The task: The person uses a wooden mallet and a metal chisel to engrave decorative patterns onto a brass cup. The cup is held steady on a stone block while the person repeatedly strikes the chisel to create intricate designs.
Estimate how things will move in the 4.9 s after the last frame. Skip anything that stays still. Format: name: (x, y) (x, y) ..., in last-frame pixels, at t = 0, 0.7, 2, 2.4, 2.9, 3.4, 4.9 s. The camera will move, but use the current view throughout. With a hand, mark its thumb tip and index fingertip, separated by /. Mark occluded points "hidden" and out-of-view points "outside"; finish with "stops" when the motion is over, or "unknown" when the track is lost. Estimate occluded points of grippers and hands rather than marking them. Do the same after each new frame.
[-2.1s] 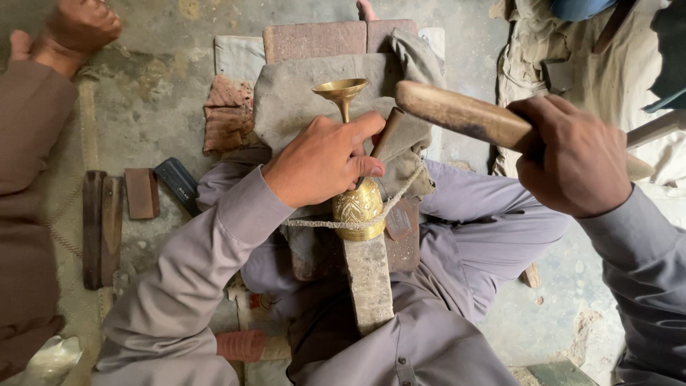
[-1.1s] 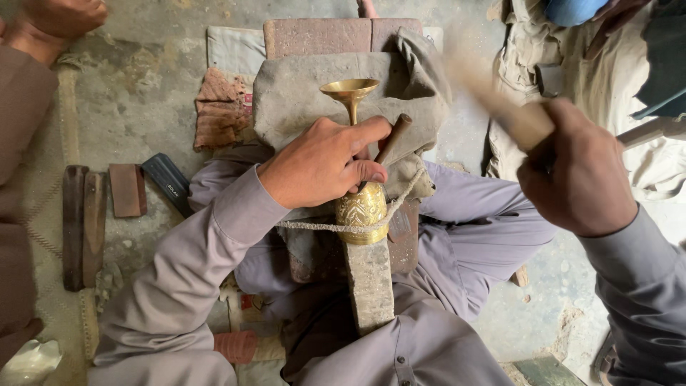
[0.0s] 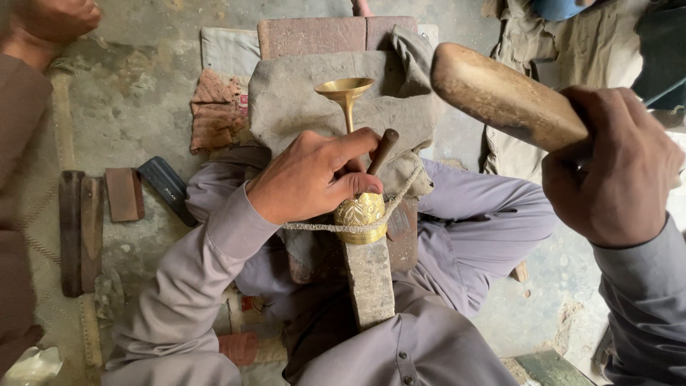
wooden mallet stick: (547, 120) (521, 136) hidden (430, 259) (430, 259) (430, 259) (489, 97)
metal chisel: (377, 159) (379, 158) (297, 192) (322, 220) (313, 197) (296, 172) (350, 125)
engraved brass goblet: (358, 202) (358, 202) (358, 202) (357, 171) (333, 163) (341, 190) (341, 190)
thin white rope: (352, 228) (352, 228) (316, 194) (329, 227) (325, 198) (337, 209) (337, 209)
left hand: (384, 188)/(364, 158) (387, 187)/(370, 154) (308, 209)/(294, 196) (329, 235)/(316, 229) (326, 208)/(313, 198) (321, 184)/(304, 167) (360, 150)/(341, 132)
right hand: (569, 143)/(574, 103) (537, 144)/(529, 112) (430, 243)/(436, 234) (317, 53)/(352, 23) (299, 33)/(299, 31) (431, 101)/(446, 72) (473, 122)/(463, 85)

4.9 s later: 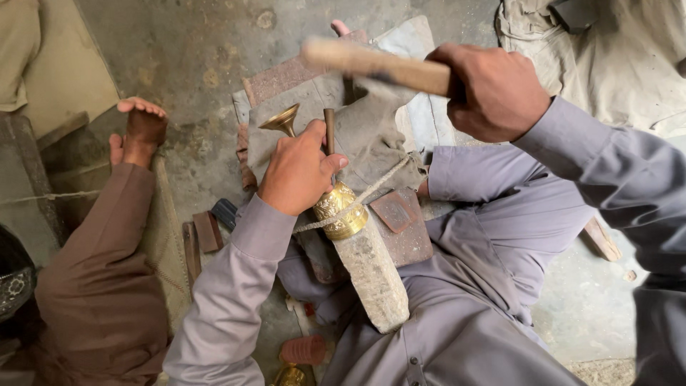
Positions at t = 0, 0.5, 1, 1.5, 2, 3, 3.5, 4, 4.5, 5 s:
wooden mallet stick: (429, 77) (436, 78) (443, 68) (440, 71) (437, 73) (442, 90) (439, 87) (446, 97) (441, 99) (427, 105)
left hand: (345, 159)/(325, 149) (342, 158)/(322, 146) (344, 158)/(326, 140) (344, 159)/(326, 144) (341, 161)/(321, 147) (346, 167)/(322, 152) stops
right hand: (458, 99)/(434, 69) (477, 91)/(453, 68) (485, 93)/(468, 68) (483, 101)/(468, 69) (480, 107)/(464, 76) (482, 124)/(471, 87) (486, 122)/(475, 81) (493, 120)/(474, 84) (497, 116)/(485, 80) (488, 119)/(477, 81)

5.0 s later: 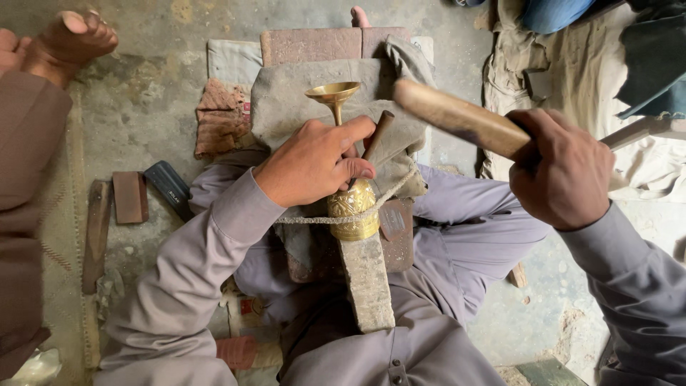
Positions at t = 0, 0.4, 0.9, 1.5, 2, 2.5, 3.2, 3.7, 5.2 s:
wooden mallet stick: (495, 133) (514, 110) (530, 81) (510, 125) (523, 113) (538, 91) (487, 224) (440, 295) (401, 259)
metal chisel: (374, 142) (375, 143) (375, 142) (378, 144) (377, 145) (376, 145) (295, 190) (349, 225) (302, 164)
thin white rope: (347, 220) (347, 220) (347, 220) (347, 220) (347, 220) (347, 220) (347, 220) (297, 237) (334, 222)
left hand: (378, 170)/(370, 137) (377, 170)/(370, 139) (378, 169)/(369, 136) (381, 172)/(372, 142) (379, 171)/(369, 146) (376, 166)/(365, 148) (318, 199)/(310, 187) (343, 240)/(335, 230) (329, 182)/(301, 165)
right hand: (514, 158)/(515, 123) (513, 160)/(518, 119) (512, 150)/(526, 104) (530, 151)/(532, 112) (526, 157)/(535, 123) (526, 154)/(532, 111) (474, 253)/(494, 237) (370, 132)/(381, 100) (386, 269)/(407, 256)

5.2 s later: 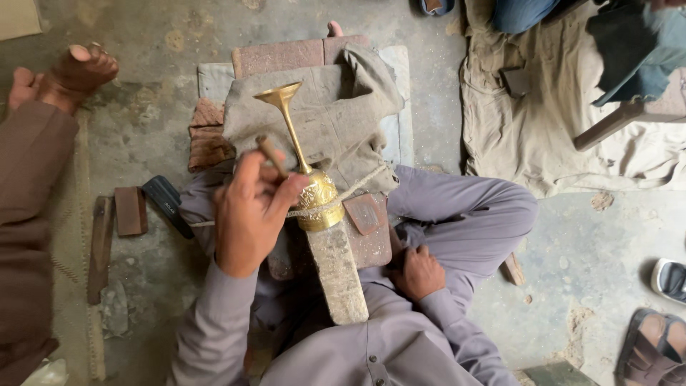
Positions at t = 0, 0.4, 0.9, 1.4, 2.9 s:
wooden mallet stick: (399, 255) (479, 213) (414, 99) (427, 90) (413, 66)
metal chisel: (278, 163) (299, 142) (303, 143) (303, 142) (317, 130)
left hand: (301, 176)/(278, 165) (320, 156)/(293, 147) (320, 158)/(296, 143) (317, 155)/(291, 148) (328, 153)/(307, 132)
right hand: (389, 268)/(409, 254) (466, 234)/(484, 207) (423, 105)/(408, 79) (431, 95)/(414, 70) (436, 107)/(425, 72)

